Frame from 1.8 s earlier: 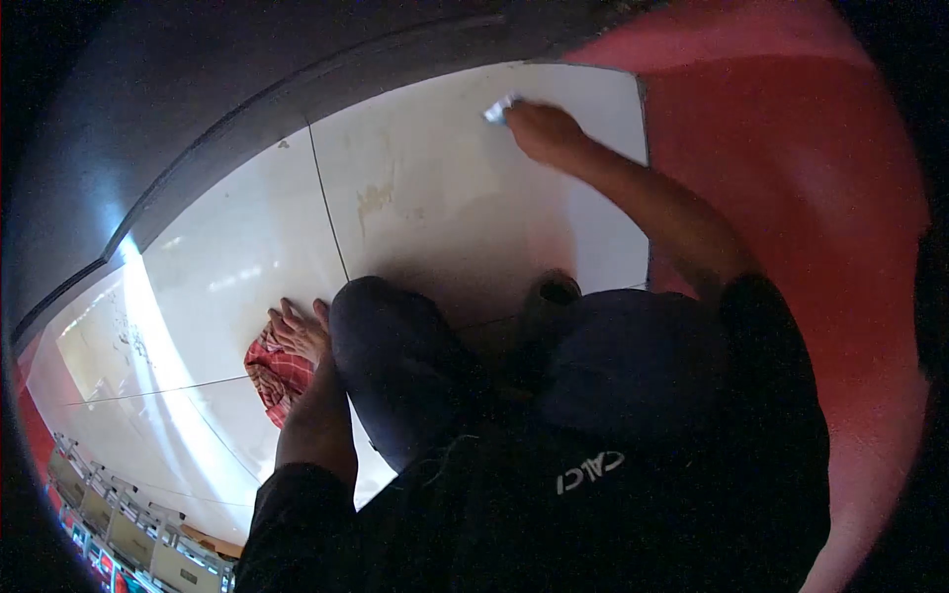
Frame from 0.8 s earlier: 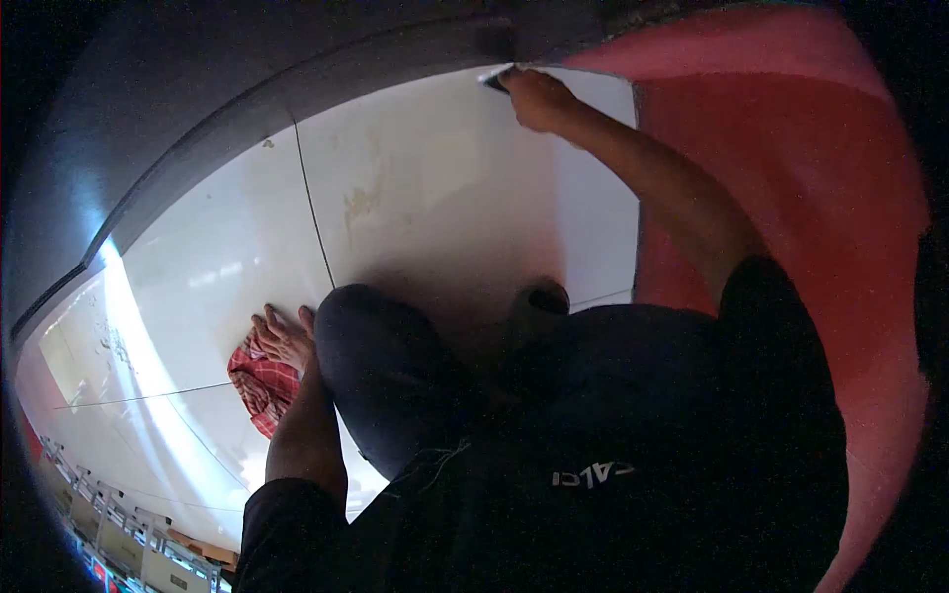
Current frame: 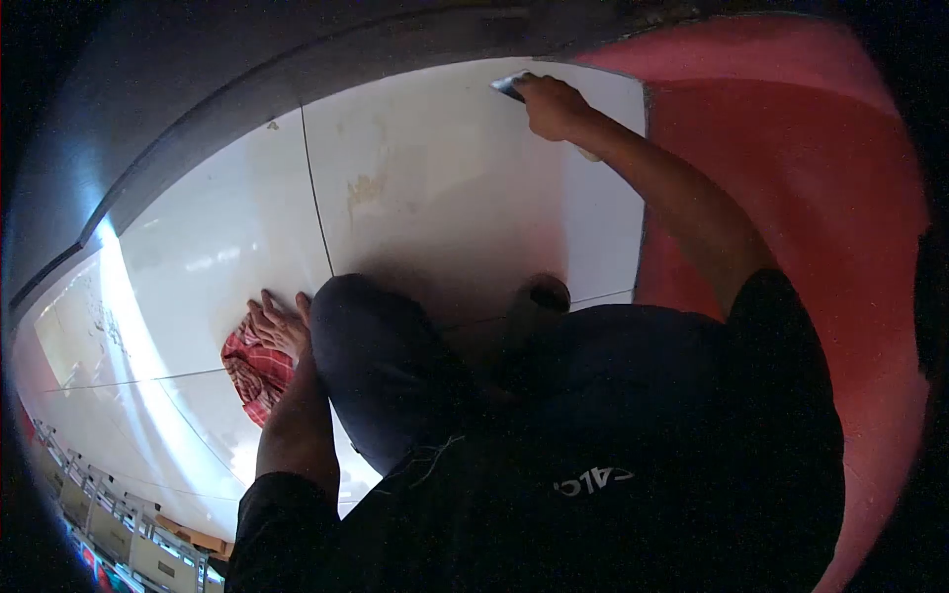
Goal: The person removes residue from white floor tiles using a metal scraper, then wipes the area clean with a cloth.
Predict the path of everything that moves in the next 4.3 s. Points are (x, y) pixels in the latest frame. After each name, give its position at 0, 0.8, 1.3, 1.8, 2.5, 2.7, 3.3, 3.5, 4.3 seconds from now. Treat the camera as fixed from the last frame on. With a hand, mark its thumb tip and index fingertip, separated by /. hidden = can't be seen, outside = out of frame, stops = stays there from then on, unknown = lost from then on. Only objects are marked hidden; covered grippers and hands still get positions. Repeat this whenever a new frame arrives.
metal scraper with pale handle: (520, 90) (553, 85) (556, 97) (566, 96) (572, 83) (568, 98) (569, 137) (558, 214) (427, 154)
right hand: (531, 97)/(527, 88) (566, 110)/(555, 92) (562, 108)/(559, 99) (571, 98)/(570, 90) (584, 108)/(579, 89) (571, 105)/(574, 94) (576, 148)/(556, 105) (583, 242)/(552, 212) (453, 176)/(449, 174)

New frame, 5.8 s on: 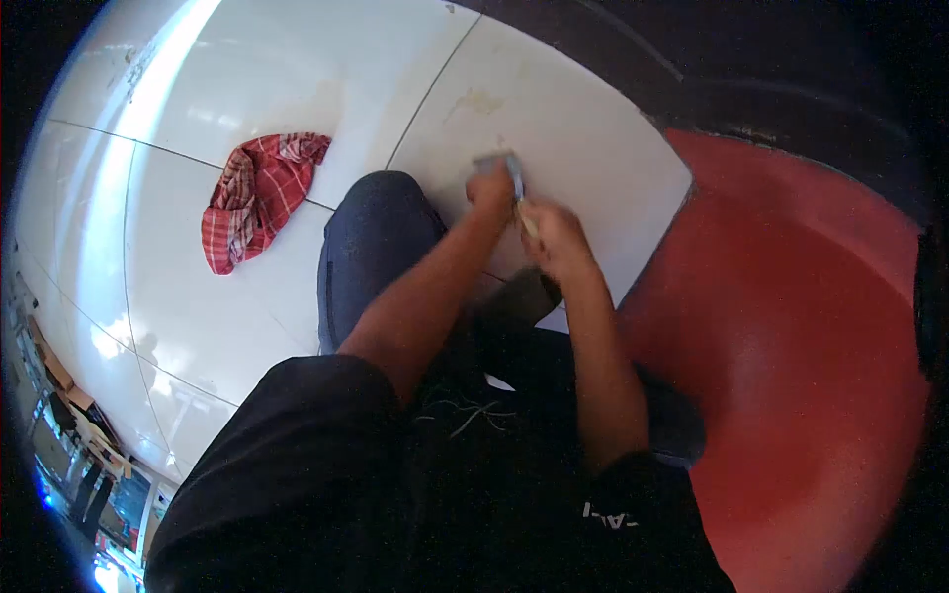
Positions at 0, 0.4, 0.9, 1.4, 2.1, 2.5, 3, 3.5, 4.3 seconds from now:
metal scraper with pale handle: (512, 185) (501, 169) (505, 120) (486, 120) (505, 187) (501, 154) (528, 67) (566, 182) (595, 119)
left hand: (511, 185)/(499, 184) (497, 155)/(486, 156) (492, 130)/(488, 132) (480, 107)/(478, 123) (492, 159)/(487, 161) (494, 130)/(481, 130) (518, 69)/(511, 74) (559, 169)/(558, 182) (592, 113)/(581, 113)
right hand: (527, 216)/(519, 210) (508, 174)/(502, 177) (512, 139)/(508, 145) (495, 131)/(488, 141) (514, 182)/(506, 193) (514, 141)/(512, 150) (529, 81)/(527, 85) (558, 228)/(569, 196) (607, 132)/(611, 127)

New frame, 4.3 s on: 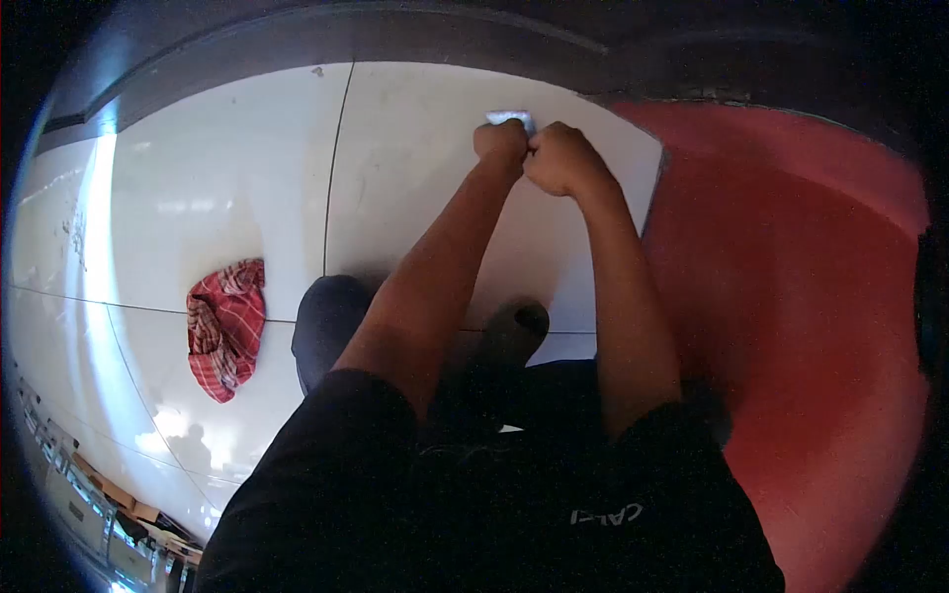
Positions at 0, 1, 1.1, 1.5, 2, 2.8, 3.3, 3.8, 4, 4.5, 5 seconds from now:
metal scraper with pale handle: (520, 130) (524, 148) (512, 196) (499, 184) (474, 121) (465, 138) (478, 178) (454, 182) (437, 104) (405, 123) (375, 103)
left hand: (517, 122)/(507, 124) (532, 123)/(545, 154) (510, 152)/(539, 184) (504, 173)/(505, 183) (490, 128)/(497, 136) (201, 336)/(180, 343) stops
right hand: (535, 150)/(539, 137) (537, 176)/(529, 158) (528, 205)/(515, 187) (507, 215)/(512, 188) (498, 161)/(498, 146) (486, 143)/(479, 133) (496, 184)/(487, 161) (470, 195)/(461, 171) (465, 134)/(455, 121) (423, 136)/(418, 123) (393, 118)/(392, 106)

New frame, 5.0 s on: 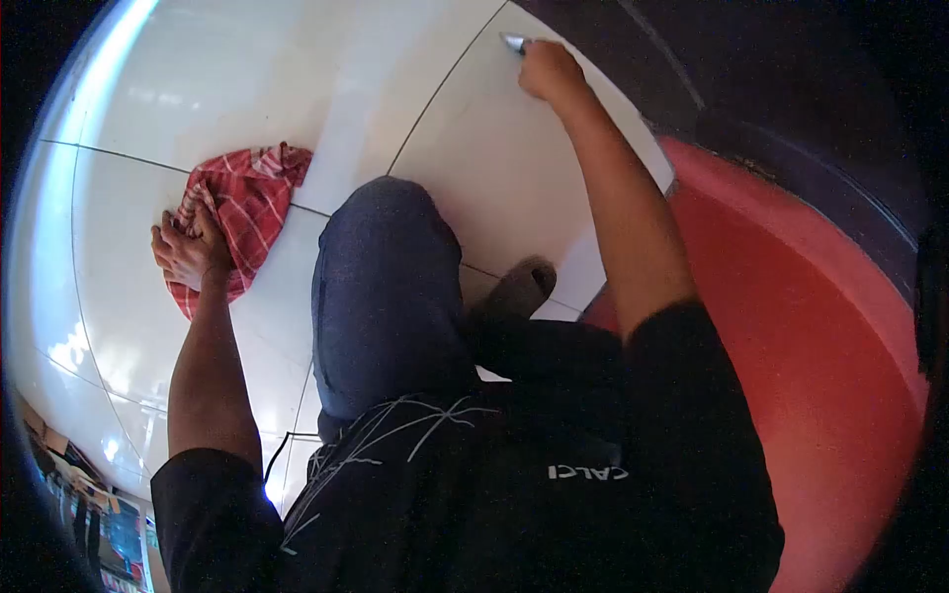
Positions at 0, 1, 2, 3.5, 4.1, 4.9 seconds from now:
metal scraper with pale handle: (520, 47) (493, 130) (439, 214) (400, 201) (444, 232) (440, 154)
right hand: (533, 68)/(529, 57) (505, 153)/(501, 138) (456, 226)/(455, 200) (422, 224)/(414, 198) (444, 234)/(447, 221) (436, 163)/(447, 150)

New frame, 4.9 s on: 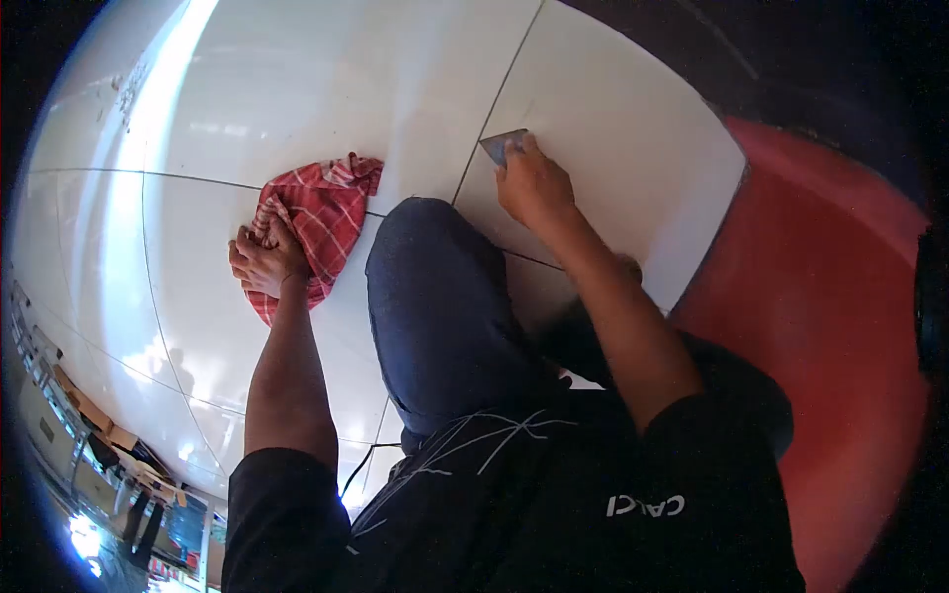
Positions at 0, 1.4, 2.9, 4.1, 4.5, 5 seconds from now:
metal scraper with pale handle: (509, 151) (528, 153) (612, 116) (588, 103) (622, 136) (610, 96)
left hand: (275, 217)/(243, 230) (277, 214)/(244, 228) (601, 129)/(596, 126) (588, 112)/(580, 106) (606, 138)/(597, 130) (611, 110)/(611, 116)
right hand: (505, 160)/(515, 147) (525, 156)/(532, 148) (642, 140)/(637, 127) (620, 124)/(618, 117) (636, 154)/(633, 145) (632, 131)/(634, 125)

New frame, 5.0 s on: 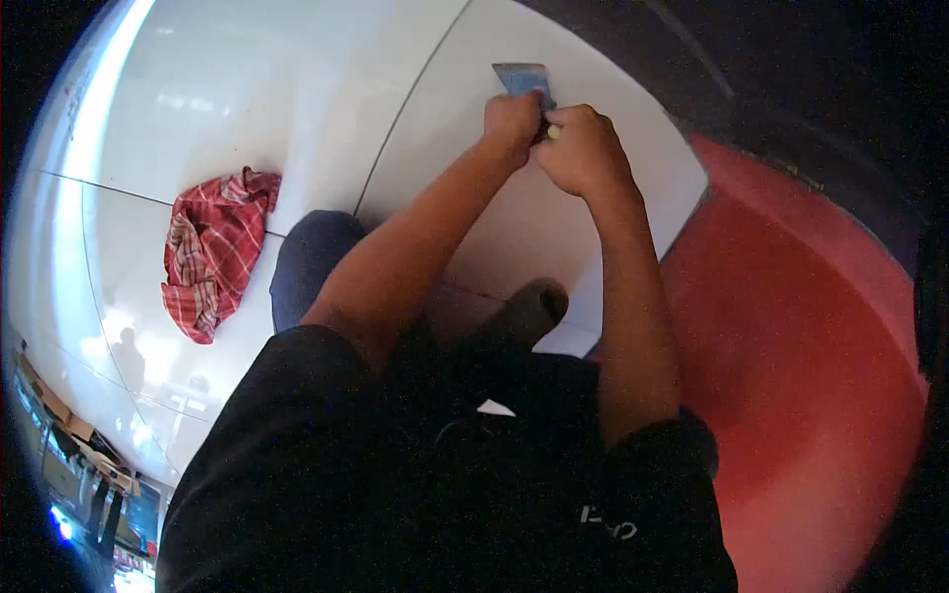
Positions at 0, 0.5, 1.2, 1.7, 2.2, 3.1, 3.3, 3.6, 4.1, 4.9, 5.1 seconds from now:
metal scraper with pale handle: (537, 101) (513, 83) (496, 17) (585, 100) (566, 72) (563, 83) (550, 48) (542, 41) (531, 44) (470, 112) (471, 156)
left hand: (540, 117)/(541, 124) (520, 79)/(525, 83) (508, 37)/(504, 39) (557, 52)/(583, 75) (566, 77)/(560, 85) (551, 94)/(549, 90) (549, 67)/(543, 72) (542, 55)/(537, 60) (521, 39)/(519, 42) (476, 135)/(468, 143) (467, 152)/(464, 148)
right hand: (551, 146)/(558, 138) (528, 93)/(537, 85) (515, 46)/(516, 42) (588, 132)/(591, 109) (580, 107)/(576, 96) (579, 105)/(576, 98) (564, 88)/(566, 90) (550, 75)/(548, 66) (537, 54)/(544, 55) (487, 166)/(480, 151) (484, 191)/(483, 174)

